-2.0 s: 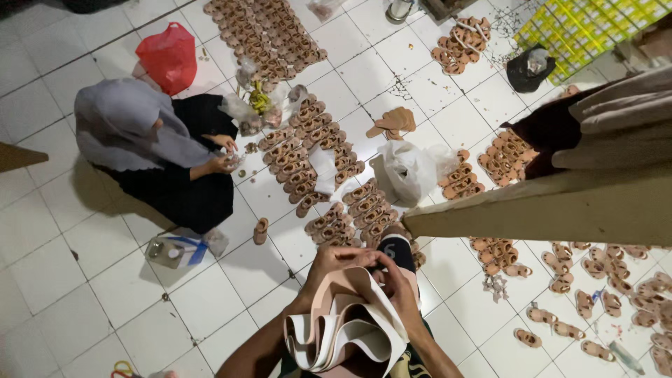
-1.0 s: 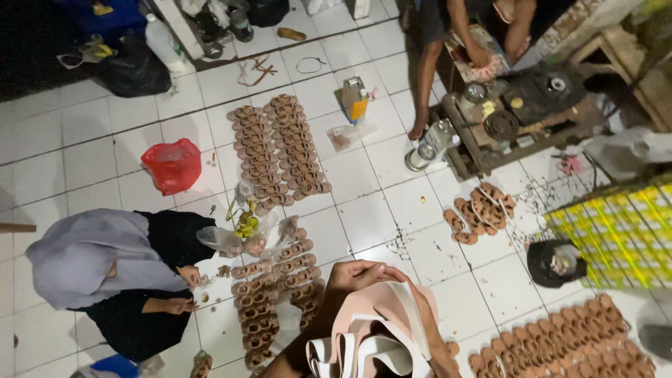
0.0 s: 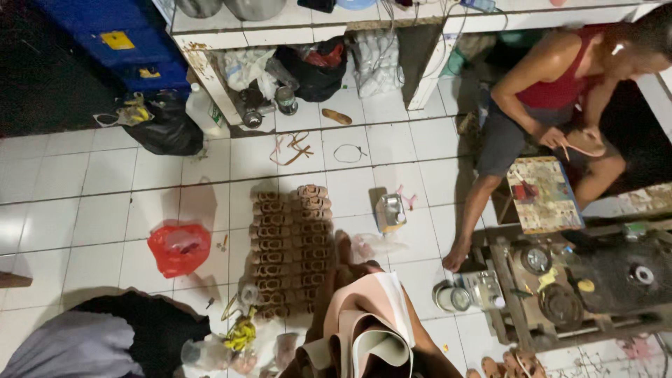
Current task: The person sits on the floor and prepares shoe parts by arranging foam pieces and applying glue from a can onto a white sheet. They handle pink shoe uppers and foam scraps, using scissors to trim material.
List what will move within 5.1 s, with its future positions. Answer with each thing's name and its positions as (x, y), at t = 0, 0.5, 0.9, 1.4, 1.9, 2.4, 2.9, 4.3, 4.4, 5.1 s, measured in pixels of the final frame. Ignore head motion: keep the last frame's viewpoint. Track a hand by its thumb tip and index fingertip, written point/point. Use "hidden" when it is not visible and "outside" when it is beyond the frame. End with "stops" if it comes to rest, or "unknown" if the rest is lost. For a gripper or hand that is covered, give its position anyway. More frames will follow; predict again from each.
white and pink material sheets: (362, 328) (358, 191) (378, 122) (375, 134) (368, 166) (345, 155) (337, 157) stops
black and green glue can: (286, 100) (286, 100) (286, 100) (286, 100) (290, 110) (298, 119) (356, 122) (358, 125) stops
small metal bowl: hidden hidden hidden hidden hidden hidden (362, 134) (369, 165) stops
left hand: (338, 296)/(343, 301) (337, 166)/(337, 177) (337, 114)/(334, 112) (289, 114)/(287, 107) (302, 118)/(288, 105) (300, 128)/(299, 101) (343, 124)/(362, 92) (346, 114)/(368, 107) stops
right hand: (369, 306)/(365, 273) (365, 146)/(362, 134) (369, 114)/(371, 109) (354, 121)/(365, 126) (358, 147)/(367, 155) (358, 157)/(365, 167) (372, 140)/(379, 137) (387, 168)/(386, 163) stops

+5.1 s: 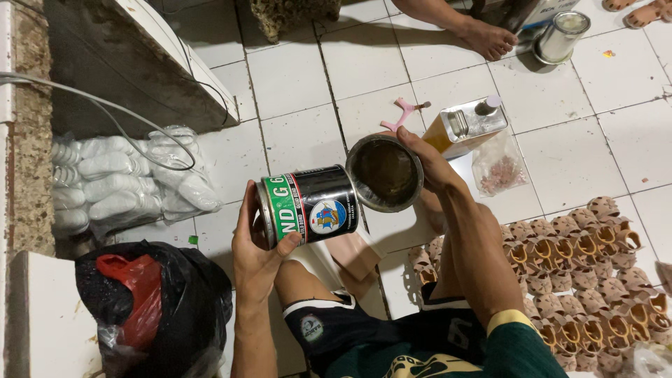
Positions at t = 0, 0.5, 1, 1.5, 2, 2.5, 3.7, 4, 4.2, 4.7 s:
white and pink material sheets: (344, 259) (344, 259) (344, 259) (344, 259) (344, 259) (344, 259) (296, 226) (288, 229) (297, 207) (412, 96)
black and green glue can: (307, 207) (312, 206) (291, 202) (289, 204) (279, 208) (184, 276) (202, 318) (221, 294) (247, 253) (356, 94)
small metal bowl: (384, 173) (361, 160) (346, 158) (343, 160) (332, 156) (296, 170) hidden hidden hidden hidden
left hand: (299, 235)/(254, 185) (322, 228)/(264, 186) (313, 223)/(242, 183) (310, 223)/(242, 185) (302, 223)/(238, 194) (241, 271)/(149, 264) (237, 319)/(167, 322) (250, 299)/(181, 295) (274, 263)/(208, 250) (377, 153)/(287, 94)
right hand: (402, 128)/(373, 140) (397, 124)/(379, 121) (359, 167)/(346, 154) (353, 173)/(346, 135) (342, 193)/(342, 149) (312, 195)/(325, 151) (313, 244)/(322, 218) (310, 255)/(315, 217) (330, 228)/(341, 197) (457, 114)/(489, 60)

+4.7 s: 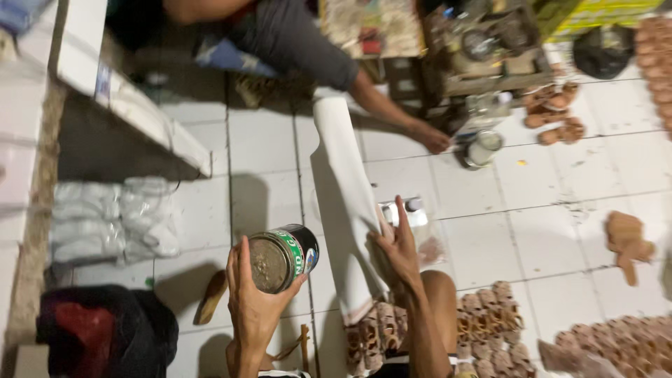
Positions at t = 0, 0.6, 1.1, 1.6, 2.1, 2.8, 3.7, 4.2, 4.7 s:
white and pink material sheets: (346, 210) outside outside outside outside outside outside outside outside
black and green glue can: (281, 257) (665, 168) outside outside outside outside outside outside outside
left hand: (302, 278)/(240, 234) outside outside outside outside outside outside outside outside
right hand: (373, 237)/(400, 197) outside outside outside outside outside outside outside outside

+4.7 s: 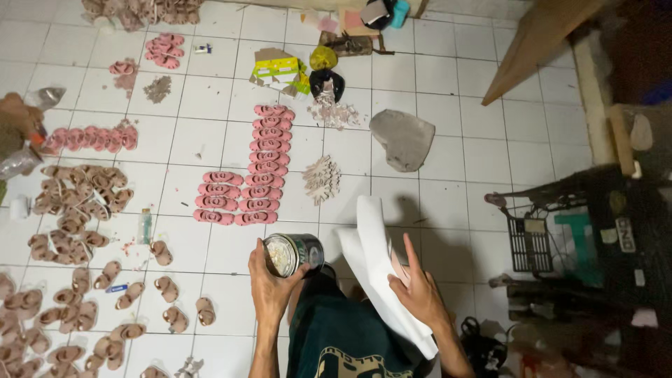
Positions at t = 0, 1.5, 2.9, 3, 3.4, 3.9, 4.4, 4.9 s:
white and pink material sheets: (383, 273) (368, 153) (366, 165) (365, 171) (344, 208) (344, 205) (337, 211) (318, 263)
black and green glue can: (292, 254) (323, 165) (295, 221) (291, 222) stops
left hand: (308, 269)/(257, 241) (337, 168)/(306, 161) (306, 218)/(283, 220) (302, 219)/(282, 222) (334, 224)/(316, 230) (329, 223)/(326, 226) (323, 235)/(316, 234) (332, 291)/(333, 283)
right hand: (390, 280)/(411, 237) (381, 155)/(386, 135) (348, 177)/(350, 158) (350, 180)/(350, 162) (338, 199)/(338, 181) (340, 228)/(329, 208) (337, 171)/(328, 158) (330, 186)/(323, 175)

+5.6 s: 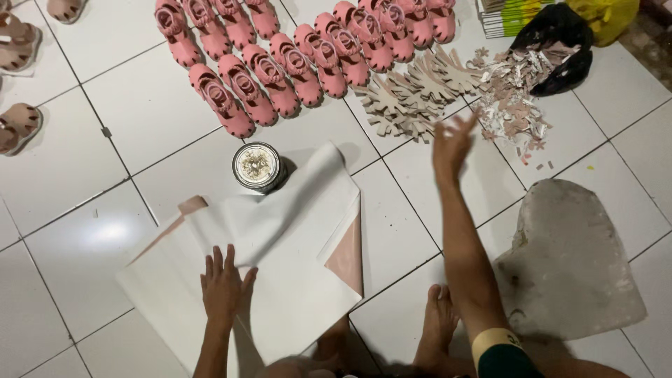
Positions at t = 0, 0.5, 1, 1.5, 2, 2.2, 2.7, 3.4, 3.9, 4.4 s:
white and pink material sheets: (257, 262) (259, 282) (289, 243) (291, 238) (293, 229) (292, 231) (296, 230) (251, 272) (269, 271) (269, 271)
black and green glue can: (258, 167) (260, 165) (219, 160) stops
bunch of beige cut-out shoe uppers: (413, 97) (413, 97) (413, 97) (413, 97) (390, 109) (390, 112) (400, 113) (393, 139) (406, 135) (387, 177)
left hand: (258, 271)/(230, 246) (274, 191)/(234, 154) (249, 176)/(207, 147) (361, 154)/(354, 135) (385, 130)/(355, 127) (375, 147)/(354, 132) (375, 153)/(358, 130) (330, 237)/(313, 205) (391, 142)/(383, 124) (374, 190)/(374, 170)
right hand: (437, 126)/(481, 110) (328, 222)/(341, 180) (411, 195)/(415, 152) (450, 109)/(467, 68) (423, 115)/(434, 80) (422, 114)/(455, 81) (467, 102)/(480, 87) (412, 148)/(437, 109) (436, 139)/(464, 118) (396, 188)/(419, 154)

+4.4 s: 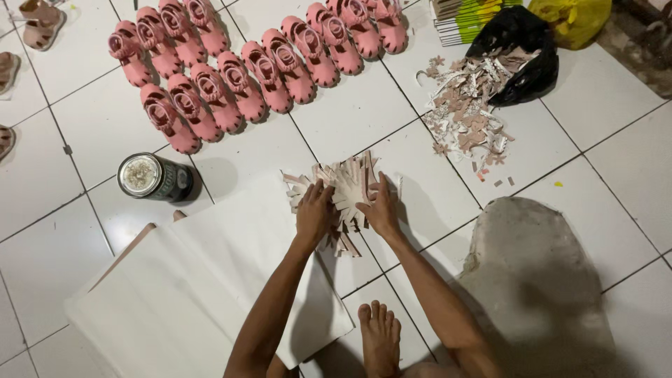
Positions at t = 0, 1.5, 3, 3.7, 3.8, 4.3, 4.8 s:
left hand: (332, 206)/(332, 186) (346, 209)/(326, 188) (348, 199)/(341, 185) (354, 197)/(338, 169) (353, 194)/(339, 168) (344, 171)/(339, 171) (332, 188)/(323, 181)
right hand: (355, 204)/(380, 169) (375, 187)/(401, 164) (361, 177)/(370, 151) (362, 175)/(369, 152) (377, 168)/(383, 155) (411, 167)/(406, 162) (386, 179)/(384, 167)

